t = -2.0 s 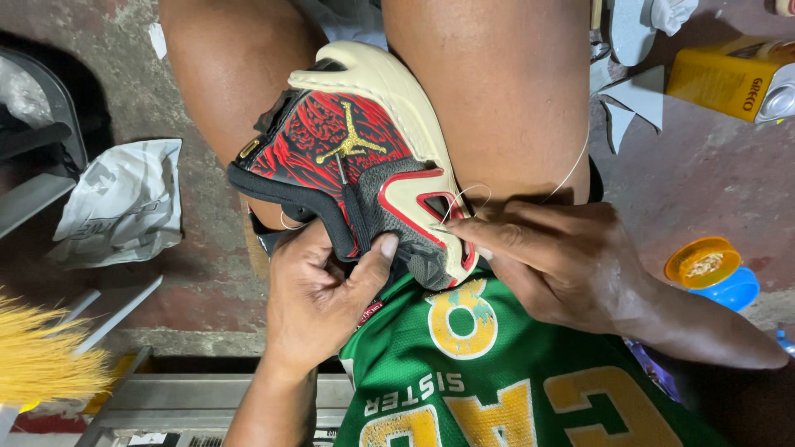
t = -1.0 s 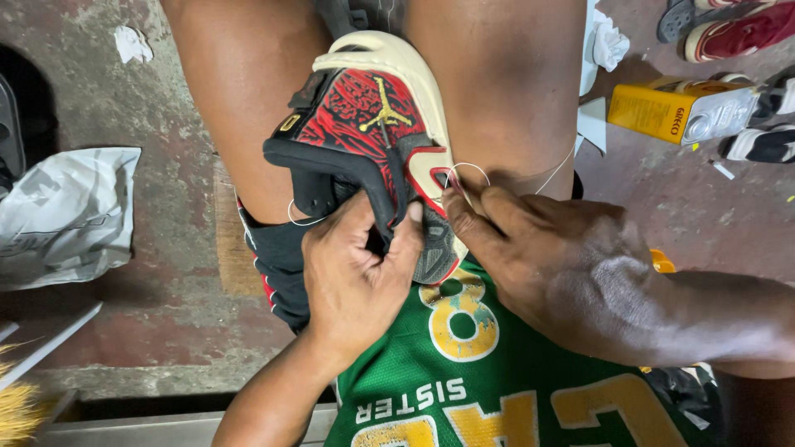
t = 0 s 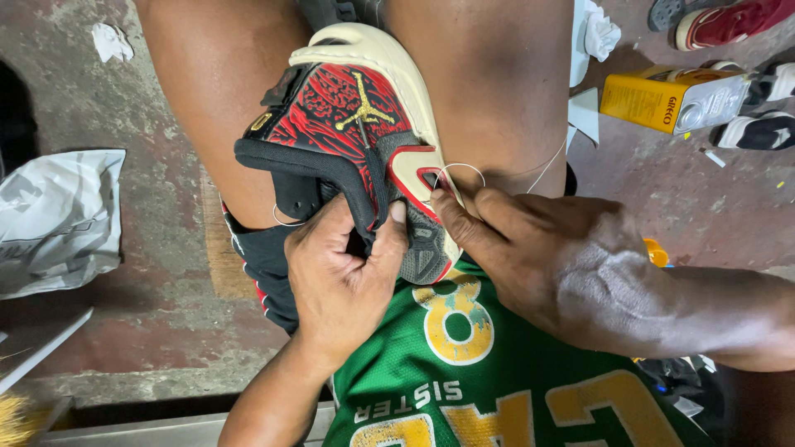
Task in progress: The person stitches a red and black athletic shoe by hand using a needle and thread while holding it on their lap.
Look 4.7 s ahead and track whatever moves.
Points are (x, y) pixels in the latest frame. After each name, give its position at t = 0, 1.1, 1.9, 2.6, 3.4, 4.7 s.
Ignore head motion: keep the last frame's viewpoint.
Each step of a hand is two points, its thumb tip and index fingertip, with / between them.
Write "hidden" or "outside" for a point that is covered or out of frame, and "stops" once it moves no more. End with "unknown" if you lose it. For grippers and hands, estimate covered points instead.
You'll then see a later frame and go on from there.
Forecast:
brass-handled stitching awl: (435, 186) hidden (444, 202) hidden hidden (500, 235)
white thread: (463, 166) (281, 210) (311, 236) (458, 171) (548, 156) (452, 167)
left hand: (398, 206)/(395, 191) (396, 205)/(392, 199) (249, 255)/(240, 234) (353, 213)/(357, 206) (375, 224)/(377, 209) (424, 193)/(406, 176)
right hand: (499, 247)/(442, 186) (456, 207)/(445, 189) (467, 214)/(459, 203) (470, 213)/(454, 203) (462, 230)/(453, 198) (484, 215)/(458, 250)

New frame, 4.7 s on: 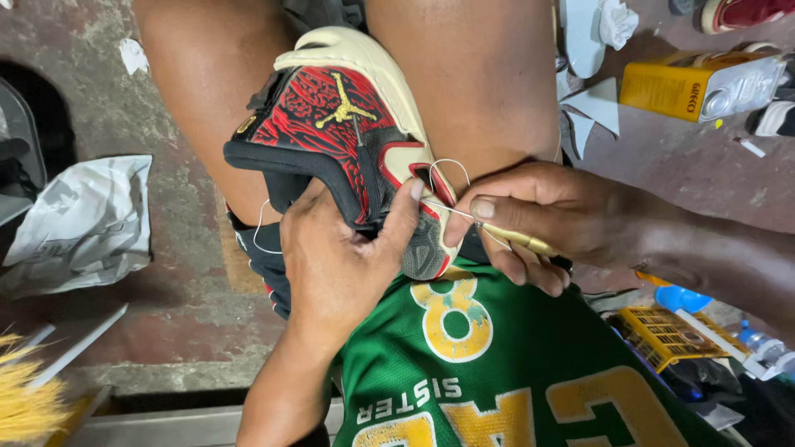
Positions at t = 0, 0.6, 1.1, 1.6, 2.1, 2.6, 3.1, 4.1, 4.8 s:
brass-handled stitching awl: (497, 231) (509, 225) (524, 223) (520, 223) (514, 218) (507, 212) (628, 266) hidden (468, 204)
white thread: (450, 164) (458, 202) (479, 193) (472, 193) (453, 187) (406, 226) (513, 237) (493, 129) (474, 120)
left hand: (414, 188)/(395, 171) (404, 175)/(385, 176) (386, 235)/(336, 227) (433, 227)/(439, 200) (423, 242)/(410, 230) (379, 275)/(376, 240) (447, 229)/(434, 165) (485, 279)/(414, 160) (361, 239)/(329, 269)
right hand: (478, 210)/(456, 247) (530, 222)/(505, 234) (540, 237)/(512, 223) (538, 231)/(514, 227) (498, 241)/(488, 245) (476, 229)/(466, 177) (573, 316)/(560, 302) (579, 194)/(553, 172) (422, 238)/(442, 168)

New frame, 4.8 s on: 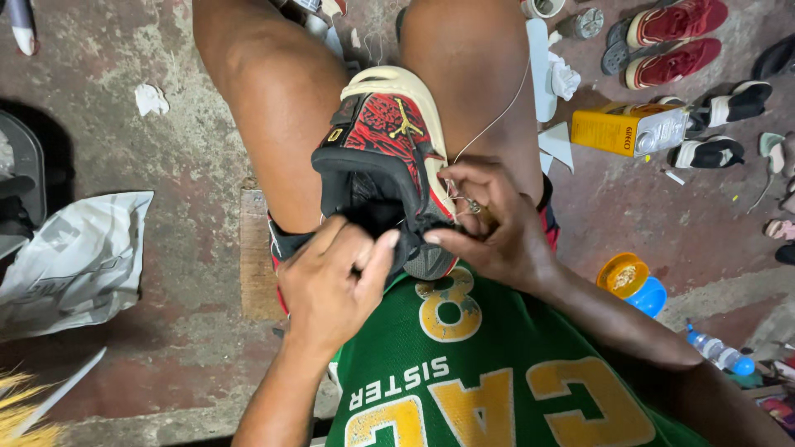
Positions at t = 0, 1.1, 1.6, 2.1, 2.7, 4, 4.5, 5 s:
red and black athletic shoe: (388, 168) (393, 155) (393, 149) (377, 163) (377, 163) (383, 164) (383, 165) (390, 168)
brass-handled stitching awl: (472, 206) (474, 187) (520, 166) (449, 199) (456, 180) (448, 200) (476, 201) (505, 203)
white thread: (478, 137) (499, 115) (516, 99) (474, 139) (481, 127) (494, 148) stops
left hand: (388, 237)/(361, 264) (385, 209)/(369, 229) (383, 227)/(384, 200) (390, 224)/(360, 240) (379, 227)/(341, 252) (412, 208)/(405, 203) (420, 217)/(415, 204) (421, 215)/(423, 204)
right hand: (434, 237)/(451, 177) (459, 221)/(456, 151) (502, 179)/(510, 189) (417, 205)/(436, 202) (427, 180)/(444, 193) (480, 213)/(453, 185) (483, 194)/(464, 174) (479, 201)/(463, 178)

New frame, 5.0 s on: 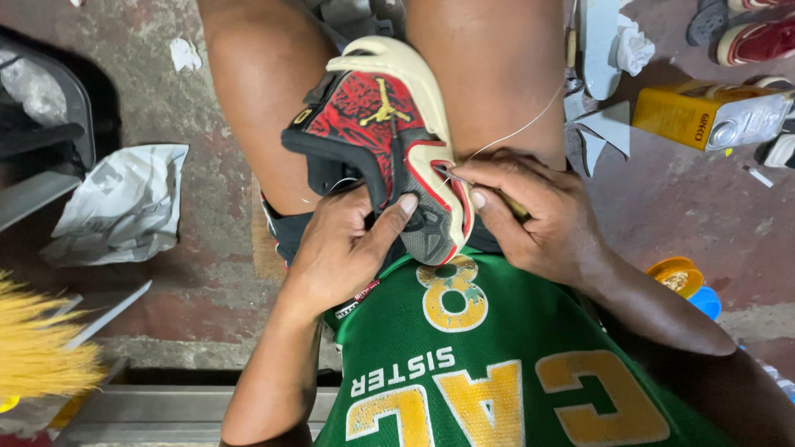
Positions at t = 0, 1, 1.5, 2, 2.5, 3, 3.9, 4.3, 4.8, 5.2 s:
red and black athletic shoe: (380, 149) (374, 143) (374, 137) (365, 142) (356, 146) (391, 159) (375, 144) (380, 145) (380, 153) (387, 154)
brass-handled stitching awl: (503, 199) (433, 181) hidden hidden hidden hidden hidden hidden hidden hidden
white thread: (503, 138) (503, 138) (503, 138) (503, 138) (496, 136) (283, 218) (518, 127) (520, 132) (523, 138) (539, 125)
left hand: (409, 203)/(415, 190) (405, 185)/(401, 174) (404, 184)/(396, 179) (394, 189)/(385, 181) (388, 186)/(377, 176) (186, 243)/(175, 235) (375, 181)/(377, 174) (376, 195)/(379, 187) (387, 196)/(394, 181) (400, 200)/(401, 189)
right hand: (475, 193)/(459, 167) (476, 211)/(442, 170) (484, 222)/(440, 164) (446, 214)/(432, 181) (441, 199)/(430, 179) (479, 200)/(476, 193) (456, 192)/(448, 187) (462, 192)/(458, 187) (464, 210)/(456, 195) (454, 206)/(505, 189)

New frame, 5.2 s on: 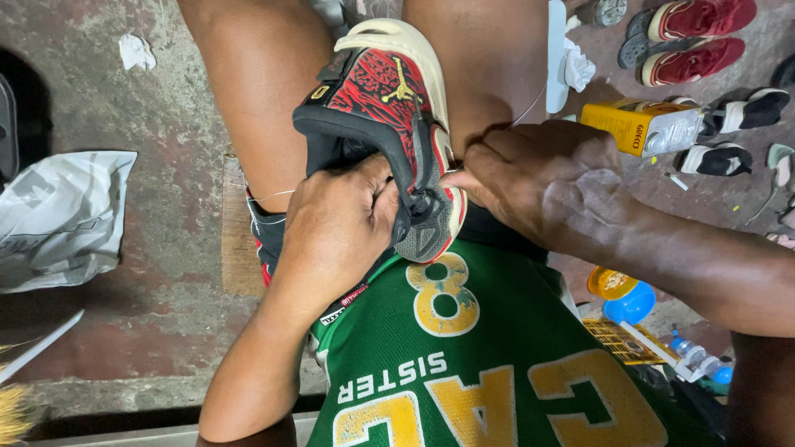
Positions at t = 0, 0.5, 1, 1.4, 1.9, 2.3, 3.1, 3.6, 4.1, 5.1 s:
red and black athletic shoe: (388, 137) (383, 128) (389, 127) (386, 125) (385, 128) (399, 118) (395, 122) (392, 120) (373, 129) (383, 129)
brass-handled stitching awl: hidden (473, 172) (469, 180) (489, 186) (532, 201) (524, 210) (502, 218) (478, 169) (441, 203) (532, 174)
white thread: (528, 112) (483, 137) (485, 138) (485, 135) (449, 186) (452, 176) (452, 158) (419, 199) (500, 131) (467, 173)
left hand: (397, 185)/(397, 176) (411, 222)/(394, 173) (435, 155)/(404, 155) (432, 154)/(406, 158) (414, 179)/(375, 147) (447, 195)/(440, 174) (424, 198)/(424, 190) (417, 237)/(414, 194) (452, 223)/(414, 137) (313, 189)/(307, 161)
right hand: (449, 191)/(497, 174) (490, 187)/(479, 166) (482, 192)/(469, 187) (484, 199)/(486, 188) (540, 216)/(526, 219) (524, 223)/(511, 227) (508, 230)/(490, 248) (463, 170)/(471, 151) (432, 212)/(436, 200) (528, 185)/(503, 155)

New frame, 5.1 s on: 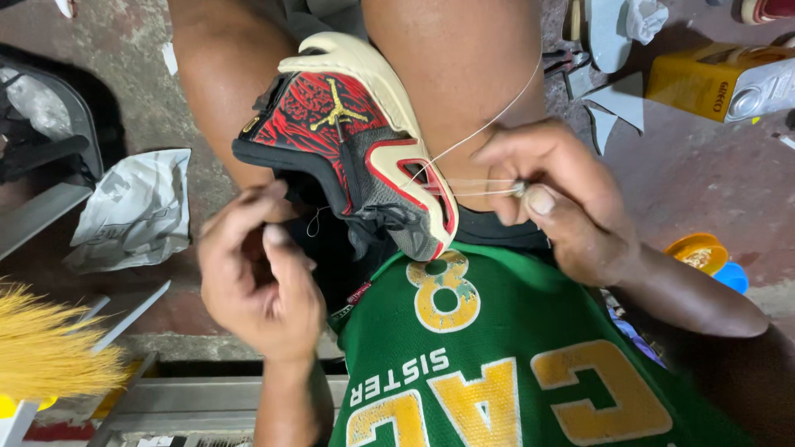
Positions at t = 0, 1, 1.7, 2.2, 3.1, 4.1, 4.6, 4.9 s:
red and black athletic shoe: (348, 151) (358, 160) (353, 154) (340, 157) (342, 170) (345, 153) (349, 158) (360, 150)
brass-handled stitching awl: (518, 189) (461, 215) (481, 193) (413, 199) (464, 175) (415, 194) (434, 140) (584, 88)
white thread: (460, 180) (464, 152) (440, 187) (471, 133) (258, 230) (465, 126) (264, 206) (469, 121)
left hand: (277, 221)/(268, 196) (365, 221)/(352, 210) (341, 219)/(337, 209) (363, 223)/(348, 229) (155, 243)/(172, 262) (369, 218)/(346, 235) (357, 217)/(342, 208) (395, 217)/(361, 216)
right hand: (513, 202)/(484, 168) (428, 251)/(435, 138) (450, 202)/(464, 193) (377, 204)/(397, 206) (443, 173)/(443, 198) (383, 201)/(407, 210) (423, 135)/(431, 167) (590, 84)/(549, 75)

